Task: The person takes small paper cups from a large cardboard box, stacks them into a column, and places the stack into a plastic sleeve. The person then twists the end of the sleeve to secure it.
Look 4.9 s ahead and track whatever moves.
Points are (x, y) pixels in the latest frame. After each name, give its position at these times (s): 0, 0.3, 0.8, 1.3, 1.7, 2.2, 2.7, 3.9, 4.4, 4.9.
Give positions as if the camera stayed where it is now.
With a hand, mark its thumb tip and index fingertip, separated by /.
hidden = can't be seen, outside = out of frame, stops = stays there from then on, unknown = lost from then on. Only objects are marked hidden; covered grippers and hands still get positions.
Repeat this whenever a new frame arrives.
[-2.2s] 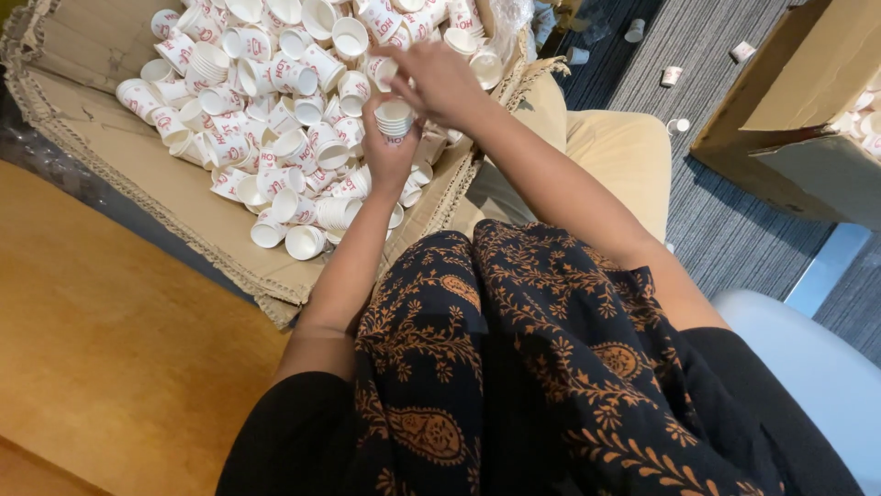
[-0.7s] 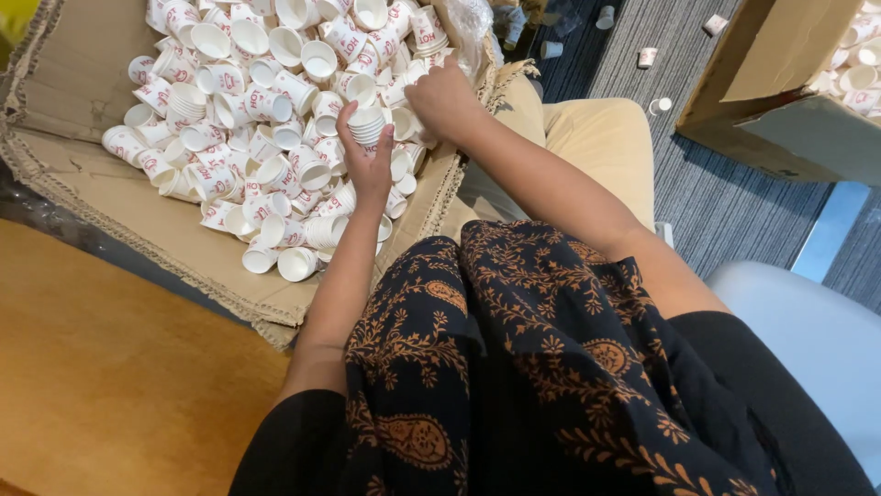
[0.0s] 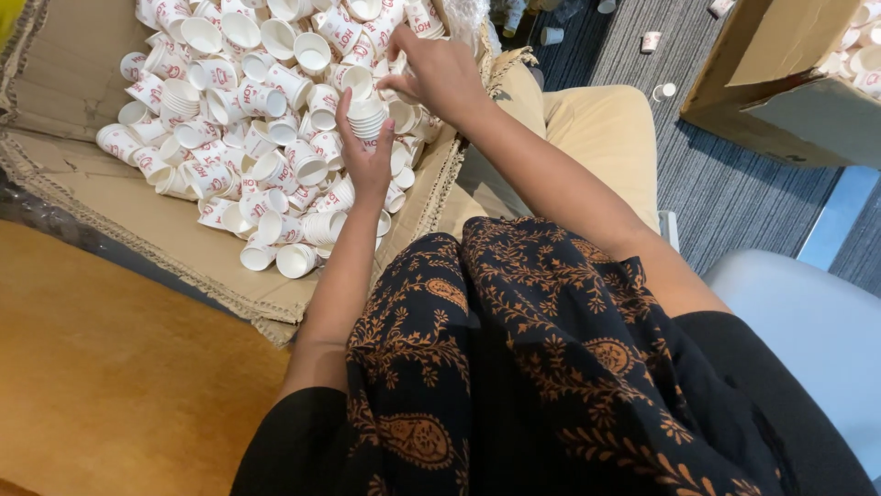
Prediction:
stack of white paper cups: (366, 121) (380, 127) (368, 122) (369, 123) (364, 124) (371, 121) (371, 123) (383, 132) (376, 127) (374, 138)
left hand: (390, 121)/(347, 92) (401, 130)/(351, 94) (391, 123)/(354, 98) (394, 125)/(348, 94) (395, 128)/(338, 87) (396, 125)/(356, 96) (398, 127)/(355, 97) (406, 136)/(354, 98) stops
right hand: (386, 92)/(402, 50) (375, 114)/(364, 102) (410, 72)/(394, 39) (399, 87)/(391, 77) (358, 109)/(349, 89) (404, 88)/(398, 45) (409, 99)/(408, 52) (373, 95)/(358, 83) (400, 81)/(381, 60) (358, 131)/(337, 103)

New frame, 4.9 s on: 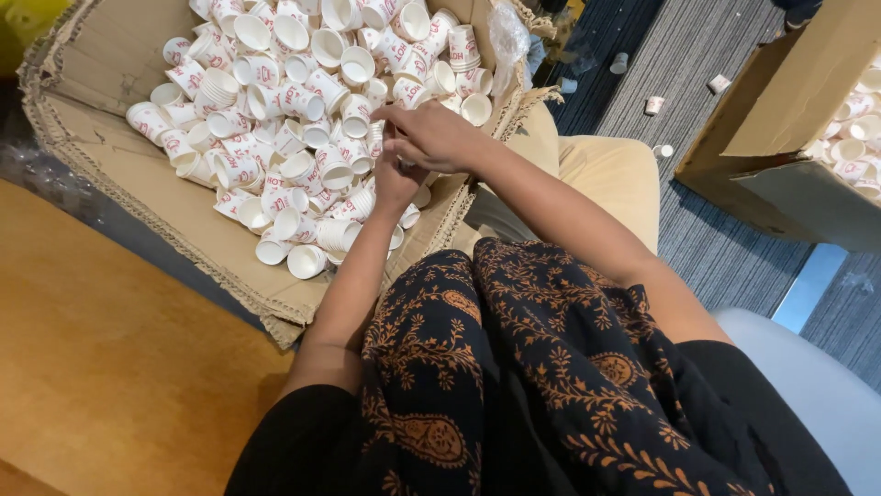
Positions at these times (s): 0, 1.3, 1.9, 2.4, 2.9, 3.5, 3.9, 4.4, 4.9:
stack of white paper cups: (405, 152) (430, 154) (423, 152) (409, 142) (405, 140) (411, 138) (412, 138) (406, 141) (407, 146)
right hand: (394, 142)/(378, 113) (444, 81)/(413, 72) (421, 127)/(406, 114) (447, 105)/(434, 88) (427, 109)/(413, 84) (444, 129)/(445, 117) (436, 106)/(454, 96) (411, 108)/(414, 100) (455, 147)/(455, 134)

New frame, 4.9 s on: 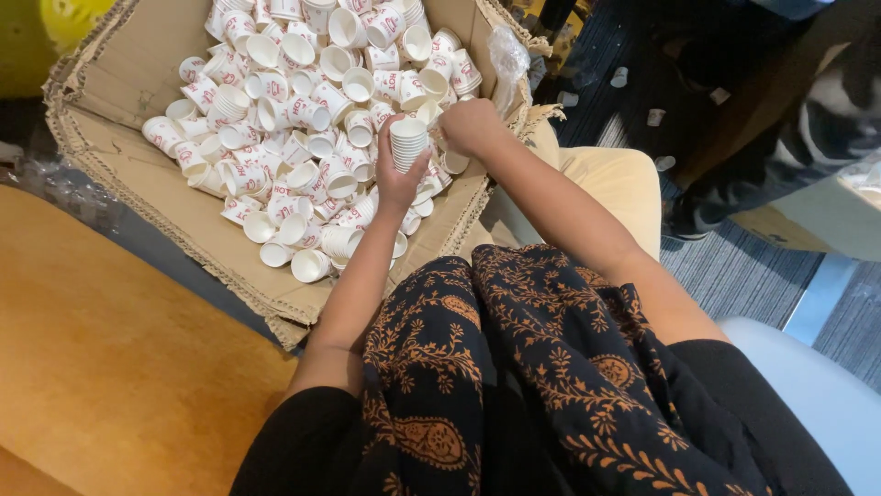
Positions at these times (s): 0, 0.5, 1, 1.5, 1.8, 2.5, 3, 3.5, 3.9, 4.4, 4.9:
stack of white paper cups: (409, 145) (401, 137) (424, 142) (411, 142) (419, 141) (422, 142) (420, 143) (425, 144) (429, 150) (433, 148) (407, 133)
left hand: (426, 152)/(397, 114) (420, 144)/(392, 111) (442, 161)/(404, 109) (437, 155)/(409, 116) (436, 150)/(407, 115) (438, 157)/(407, 111) (437, 155)/(409, 113) (441, 156)/(408, 109) (442, 160)/(415, 120) (444, 163)/(423, 117) (425, 150)/(392, 107)
right hand: (456, 146)/(456, 133) (451, 98)/(447, 92) (434, 116)/(401, 94) (435, 103)/(432, 68) (454, 117)/(450, 113) (423, 111)/(421, 122) (464, 137)/(458, 128) (423, 96)/(429, 74) (433, 136)/(400, 119) (438, 124)/(403, 114) (437, 114)/(431, 92)

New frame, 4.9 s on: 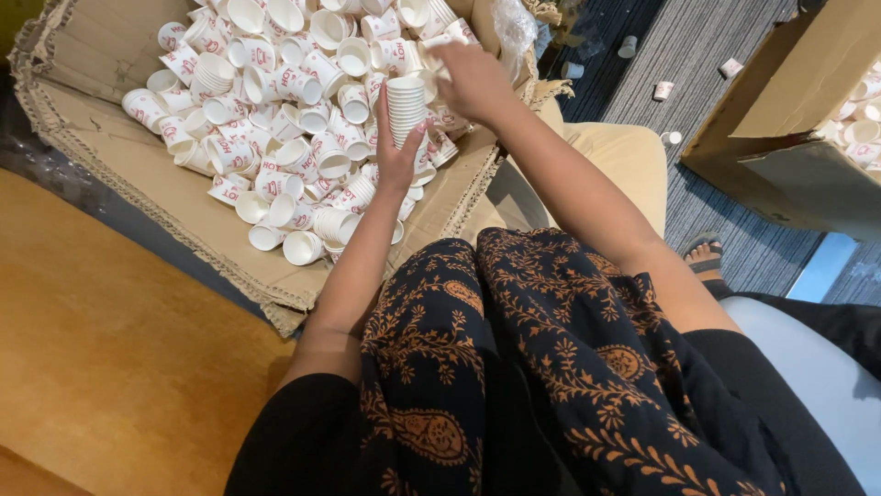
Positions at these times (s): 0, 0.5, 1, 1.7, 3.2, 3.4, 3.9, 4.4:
right hand: (437, 91)/(431, 67) (445, 115)/(443, 92) (410, 98)/(427, 100) (460, 136)/(453, 102) (419, 59)/(420, 47) (417, 70)/(412, 58) (426, 52)/(426, 19) (441, 91)/(442, 60)

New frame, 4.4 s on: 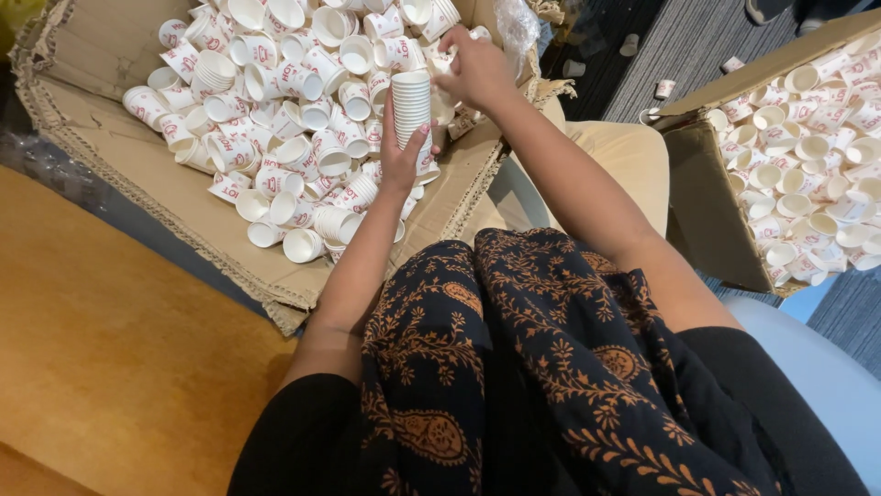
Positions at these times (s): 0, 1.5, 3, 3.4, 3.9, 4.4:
stack of white paper cups: (412, 109) (432, 115) (424, 141) (427, 151) hidden hidden
left hand: (426, 126)/(393, 87) (442, 140)/(417, 87) (425, 158)/(416, 108) (406, 133)/(431, 91) (444, 186)/(449, 133) (440, 195)/(425, 163)
right hand: (441, 90)/(442, 59) (419, 63)/(419, 45) (415, 168)/(394, 80) (435, 182)/(407, 121) unknown

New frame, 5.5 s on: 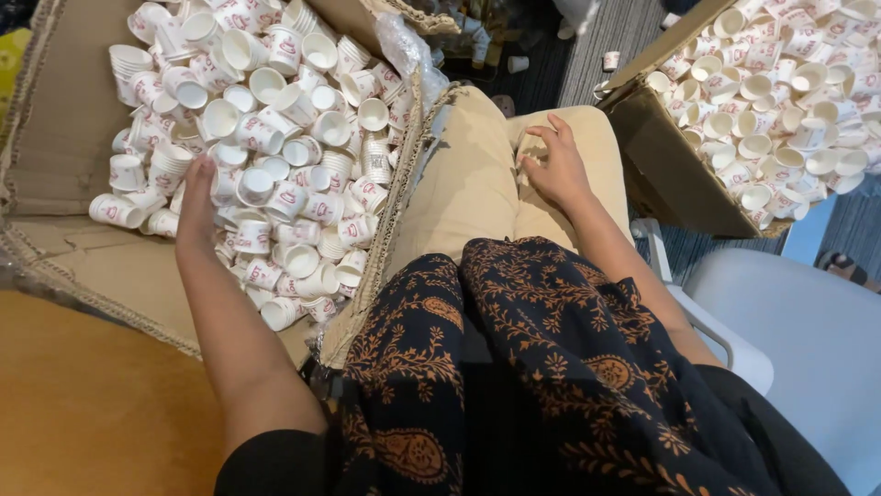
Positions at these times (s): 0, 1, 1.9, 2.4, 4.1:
clear plastic sleeve: hidden (242, 177) (306, 119) (415, 126) hidden
left hand: (209, 162)/(202, 152) (180, 176)/(163, 150) (200, 94)/(178, 100) (468, 99)/(495, 91) unknown
right hand: (523, 161)/(530, 131) (343, 180)/(329, 147) (387, 90)/(397, 88) (490, 107)/(489, 99) unknown

